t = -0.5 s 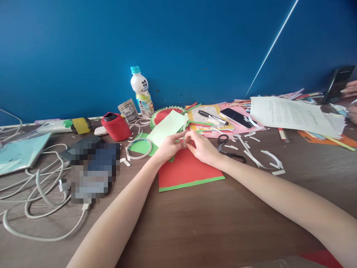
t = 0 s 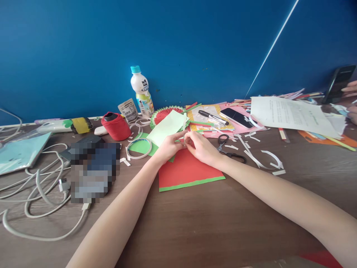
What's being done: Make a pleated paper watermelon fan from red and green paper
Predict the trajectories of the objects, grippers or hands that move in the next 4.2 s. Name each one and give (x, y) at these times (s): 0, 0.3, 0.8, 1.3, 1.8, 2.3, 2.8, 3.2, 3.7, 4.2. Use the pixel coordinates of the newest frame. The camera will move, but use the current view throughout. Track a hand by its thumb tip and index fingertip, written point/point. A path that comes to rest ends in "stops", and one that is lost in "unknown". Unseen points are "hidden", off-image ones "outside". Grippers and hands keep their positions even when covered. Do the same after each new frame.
narrow pale green paper strip: (185, 139) (185, 133) (186, 125) (187, 126) (186, 132) (186, 131) (189, 134) hidden hidden hidden
left hand: (186, 146)/(189, 131) (187, 146)/(190, 131) (188, 147)/(191, 130) (187, 148)/(191, 130) (187, 144)/(188, 128) (188, 142)/(184, 128) (182, 137)/(180, 138) (167, 135)/(169, 136) (154, 133)/(154, 134) (162, 138)/(161, 139)
right hand: (188, 143)/(187, 144) (189, 142)/(185, 145) (189, 141)/(186, 146) (187, 141)/(187, 143) (190, 137)/(192, 144) (188, 140)/(189, 143) (199, 135)/(198, 134) (228, 156)/(214, 148) (239, 151)/(228, 150) (219, 153)/(220, 148)

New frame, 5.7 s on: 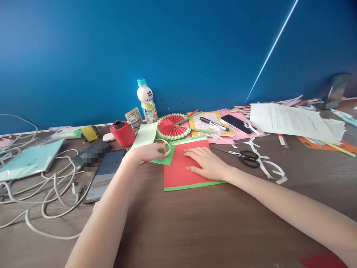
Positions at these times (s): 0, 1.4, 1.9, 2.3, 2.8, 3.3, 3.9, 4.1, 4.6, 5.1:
right hand: (188, 169)/(183, 157) (195, 154)/(192, 151) (195, 155)/(194, 157) (195, 153)/(194, 156) (195, 155)/(194, 158) (195, 155)/(193, 159) (196, 156)/(191, 157) stops

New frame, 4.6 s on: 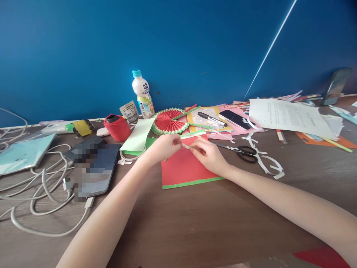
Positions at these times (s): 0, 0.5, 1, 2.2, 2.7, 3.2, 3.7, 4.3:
left hand: (178, 145)/(179, 149) (145, 138)/(145, 140) (183, 145)/(181, 147) (180, 150)/(183, 150) (173, 144)/(171, 147) (182, 148)/(182, 151) (180, 152)/(185, 153) (187, 149)/(188, 153)

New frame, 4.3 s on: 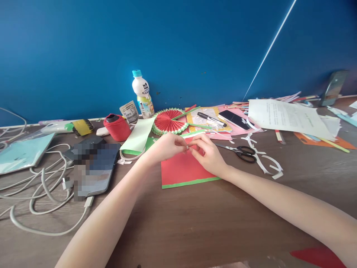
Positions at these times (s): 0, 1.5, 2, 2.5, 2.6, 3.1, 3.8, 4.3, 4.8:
narrow pale green paper strip: (189, 147) (181, 144) (182, 140) (173, 147) (173, 151) (166, 151) (187, 138) (184, 136) (178, 134)
left hand: (186, 149)/(188, 153) (179, 148)/(184, 143) (178, 145)/(186, 139) (180, 131)/(181, 148) (188, 136)/(186, 153) (188, 141)/(188, 146) (185, 143)/(191, 149) (182, 141)/(188, 145) (180, 135)/(181, 143)
right hand: (191, 149)/(188, 148) (216, 122)/(214, 124) (204, 131)/(196, 129) (192, 140)/(190, 140) (190, 143)/(188, 142) (199, 133)/(199, 135) (192, 139)/(191, 144) (200, 129)/(198, 133) (222, 125)/(218, 123)

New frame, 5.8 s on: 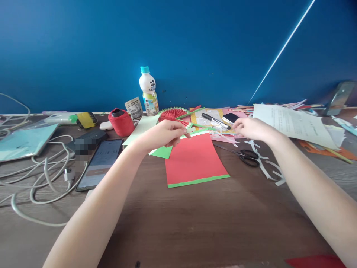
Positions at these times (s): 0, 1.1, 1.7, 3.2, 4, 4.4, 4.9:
narrow pale green paper strip: (181, 134) (199, 150) (199, 151) (198, 173) (197, 175) stops
left hand: (188, 131)/(189, 141) (200, 145)/(196, 162) (188, 150)/(187, 158) (181, 174)/(178, 176) (179, 175)/(176, 177) (181, 177)/(176, 179) (179, 176)/(176, 180)

